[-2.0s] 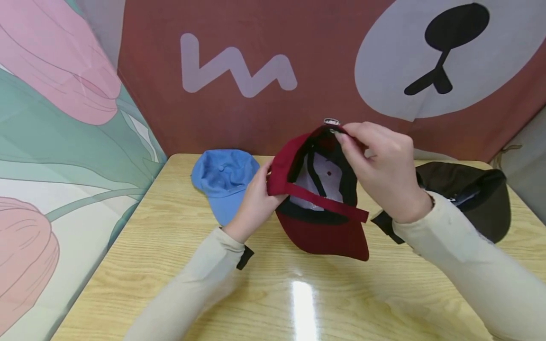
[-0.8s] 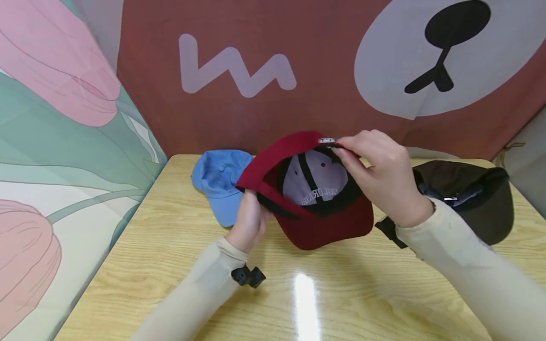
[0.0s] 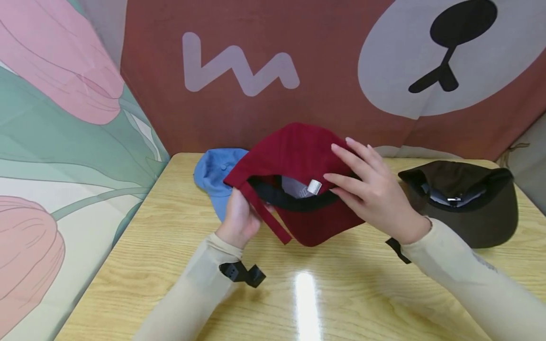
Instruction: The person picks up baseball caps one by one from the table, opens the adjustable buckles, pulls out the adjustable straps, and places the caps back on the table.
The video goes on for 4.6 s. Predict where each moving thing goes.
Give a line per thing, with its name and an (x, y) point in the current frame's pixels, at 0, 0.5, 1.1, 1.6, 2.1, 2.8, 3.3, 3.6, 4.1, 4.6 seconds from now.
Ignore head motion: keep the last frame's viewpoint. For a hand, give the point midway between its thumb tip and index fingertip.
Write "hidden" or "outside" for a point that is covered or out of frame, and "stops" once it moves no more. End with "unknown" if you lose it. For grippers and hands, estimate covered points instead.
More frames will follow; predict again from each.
red baseball cap: (300, 183) (298, 181) (297, 179) (301, 173) (308, 171) (338, 169) (351, 178) (354, 183) (359, 188) (360, 189)
left hand: (257, 173) (252, 171) (246, 171) (247, 170) unknown
right hand: (333, 181) (351, 183) (365, 178) (358, 197) (349, 220) (384, 217) (387, 227) stops

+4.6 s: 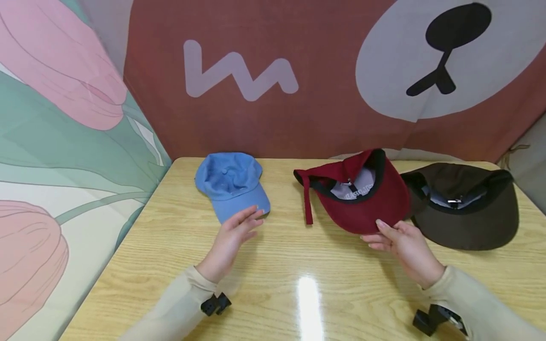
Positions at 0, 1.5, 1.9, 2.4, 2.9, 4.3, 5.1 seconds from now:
red baseball cap: (358, 191) (337, 194) stops
left hand: (257, 213) (256, 217) (253, 214) (250, 212) (252, 208) (252, 212) (247, 208)
right hand: (383, 230) (362, 231) (376, 225) (379, 225) (378, 231) (375, 239) (374, 241)

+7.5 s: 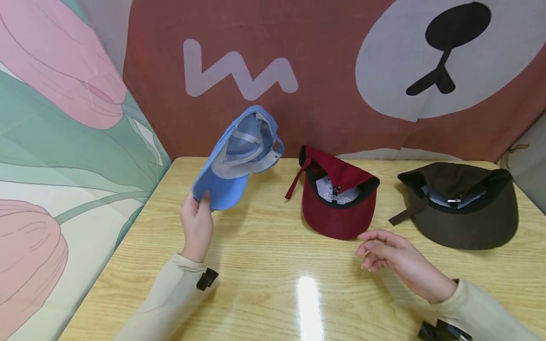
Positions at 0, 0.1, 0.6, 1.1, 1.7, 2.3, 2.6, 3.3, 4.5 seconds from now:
light blue baseball cap: (239, 157) (241, 155) (256, 156) (272, 159) (291, 168) (311, 175) (319, 180) (329, 179) (326, 193)
left hand: (210, 188) (212, 188) (224, 191) (240, 198) (255, 207) (270, 213) (277, 217) (292, 225) (299, 224)
right hand: (365, 242) (363, 241) (353, 239) (342, 236) (332, 228) (324, 224) (326, 228) (341, 220) (362, 218)

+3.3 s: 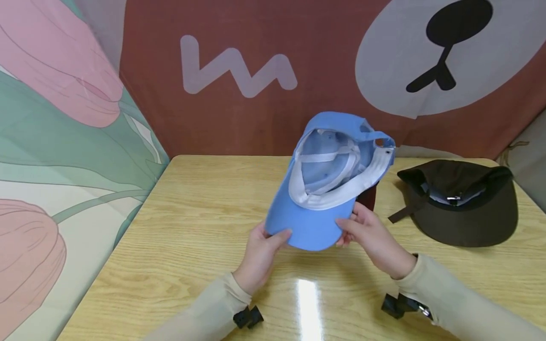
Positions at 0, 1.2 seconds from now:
light blue baseball cap: (328, 177) (326, 192)
right hand: (340, 219) (361, 216)

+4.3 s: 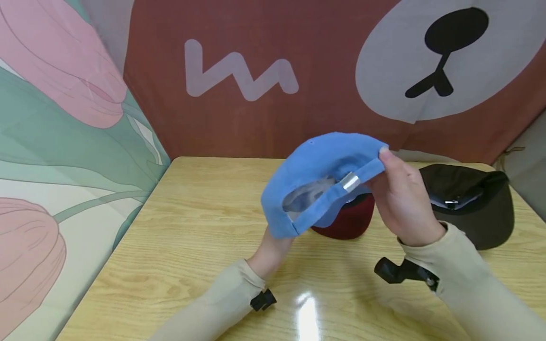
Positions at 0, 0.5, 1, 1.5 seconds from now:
light blue baseball cap: (323, 181) (338, 175) (338, 171) hidden
left hand: (307, 214) (308, 222) (279, 189) unknown

